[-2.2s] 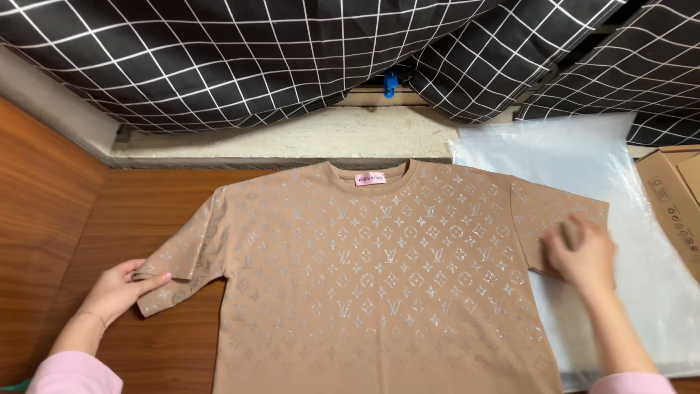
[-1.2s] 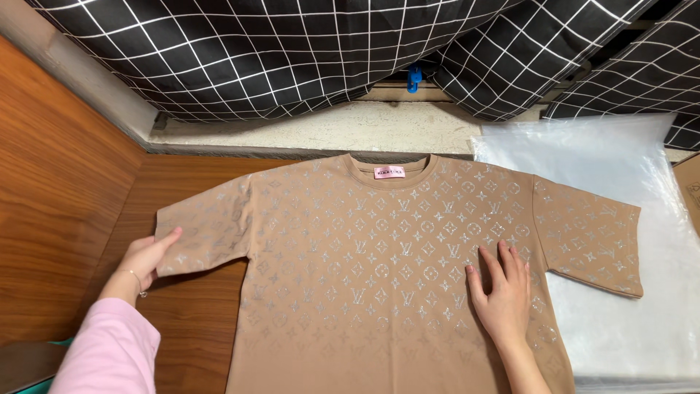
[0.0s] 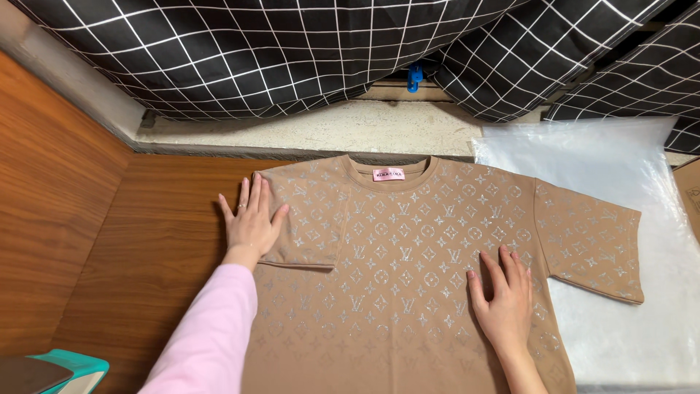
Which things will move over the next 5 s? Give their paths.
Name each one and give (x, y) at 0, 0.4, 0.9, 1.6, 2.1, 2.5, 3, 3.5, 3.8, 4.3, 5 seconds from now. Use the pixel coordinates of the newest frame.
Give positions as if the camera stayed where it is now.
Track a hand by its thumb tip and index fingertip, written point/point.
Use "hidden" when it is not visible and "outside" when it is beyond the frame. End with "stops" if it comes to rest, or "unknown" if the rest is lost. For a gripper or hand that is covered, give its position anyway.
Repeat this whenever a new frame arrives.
tan T-shirt with silver monogram pattern: (396, 293) (395, 296) (392, 300) (392, 306) (395, 304) (399, 297) (398, 291) (398, 297) (391, 295) (395, 322) outside
left hand: (286, 205)/(264, 179) (308, 223)/(295, 191) (310, 227)/(302, 198) (429, 214)/(428, 217) (448, 227)/(440, 226) (446, 225)/(431, 212) (445, 225)/(439, 213) (359, 195)/(359, 183) (253, 196)/(228, 191) (237, 203)/(235, 194) outside/(212, 386)
right hand: (472, 276)/(482, 256) (473, 277)/(482, 257) (604, 263)/(673, 280) (514, 227)/(520, 223) (461, 255)/(472, 237) (507, 185)/(517, 180) (470, 202)/(482, 180) (501, 209)/(518, 179) (521, 198)/(538, 194) (577, 235)/(570, 218) outside/(608, 390)

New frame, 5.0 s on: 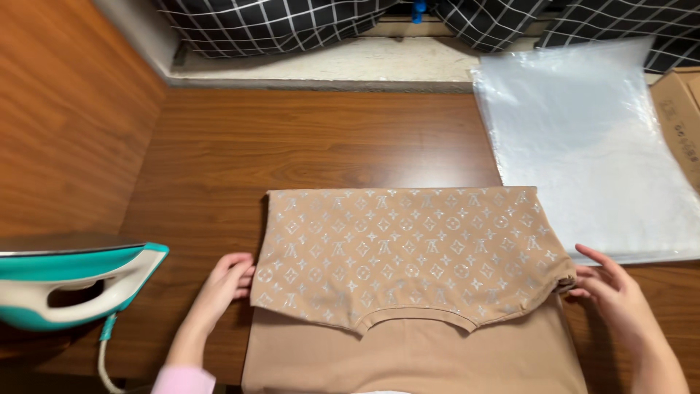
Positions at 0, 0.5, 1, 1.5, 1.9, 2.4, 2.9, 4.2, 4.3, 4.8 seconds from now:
tan T-shirt with silver monogram pattern: (410, 287) (409, 289) (408, 287) (406, 285) (402, 287) (378, 287) (343, 279) (337, 235) (335, 217) (340, 257)
left hand: (247, 262)/(252, 259) (274, 242)/(286, 250) (349, 222)/(340, 199) (313, 211)/(301, 187) (389, 262)/(374, 229) (318, 261)/(311, 231) (260, 259)/(239, 238) (193, 192)/(185, 193) (174, 197)/(166, 202) (177, 282)/(186, 270)
right hand: (581, 282)/(575, 248) (556, 256)/(561, 255) (481, 209)/(494, 195) (483, 196)/(498, 178) (403, 258)/(405, 232) (355, 267)/(358, 236) (391, 227)/(397, 203) (457, 151)/(459, 131) (477, 148)/(477, 129) (499, 259)/(474, 245)

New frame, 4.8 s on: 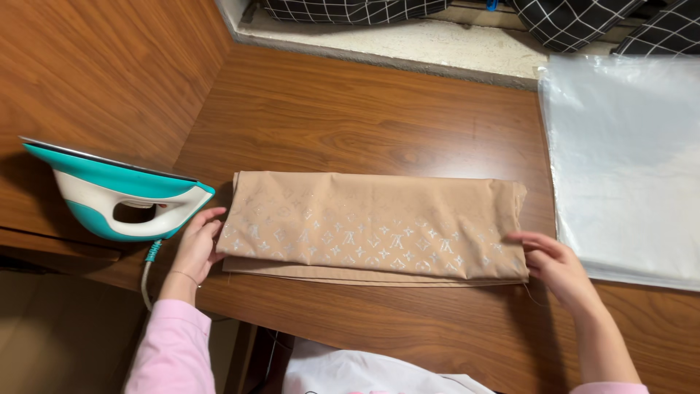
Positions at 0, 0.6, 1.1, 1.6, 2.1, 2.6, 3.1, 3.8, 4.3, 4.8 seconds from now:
tan T-shirt with silver monogram pattern: (374, 228) (379, 233) (376, 237) (377, 232) (377, 232) (377, 232) (377, 232) (398, 211) (391, 217) (375, 240)
left hand: (219, 222)/(229, 213) (237, 243)/(239, 258) (240, 253)/(227, 255) (338, 220)/(322, 192) (301, 199)/(283, 175) (345, 226)/(319, 197) (282, 255)/(269, 230) (312, 327)/(311, 293) (295, 296)/(304, 273) (280, 341)/(292, 312)
right hand: (534, 257)/(510, 240) (517, 251)/(529, 235) (511, 260)/(533, 234) (425, 218)/(426, 188) (457, 194)/(471, 173) (430, 214)/(444, 191) (450, 249)/(457, 221) (459, 165)/(474, 135) (303, 350)/(314, 290) (350, 362)/(329, 342)

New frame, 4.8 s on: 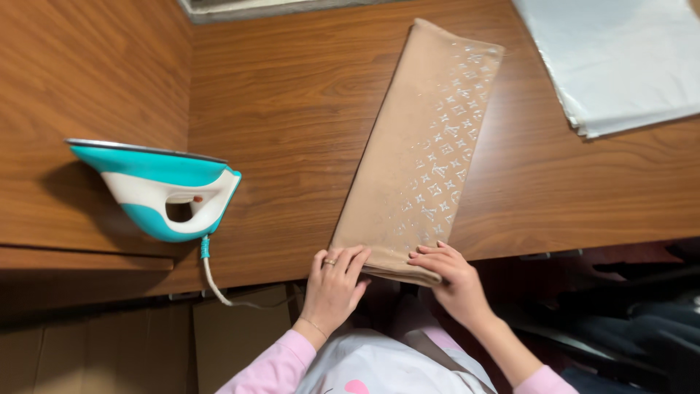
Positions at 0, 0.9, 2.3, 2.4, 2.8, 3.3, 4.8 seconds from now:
tan T-shirt with silver monogram pattern: (421, 159) (444, 177) (444, 165) (442, 166) (433, 168) (432, 168) (421, 162)
left hand: (363, 283)/(367, 251) (407, 123)/(393, 125) (400, 173)/(381, 164) (398, 173)/(383, 169) (394, 127)/(386, 131) (392, 126)/(390, 132) (405, 145)/(389, 122)
right hand: (435, 274)/(412, 263) (487, 126)/(494, 121) (487, 97)/(492, 96) (498, 96)/(499, 103) (481, 128)/(488, 132) (474, 130)/(483, 139) (411, 139)/(394, 112)

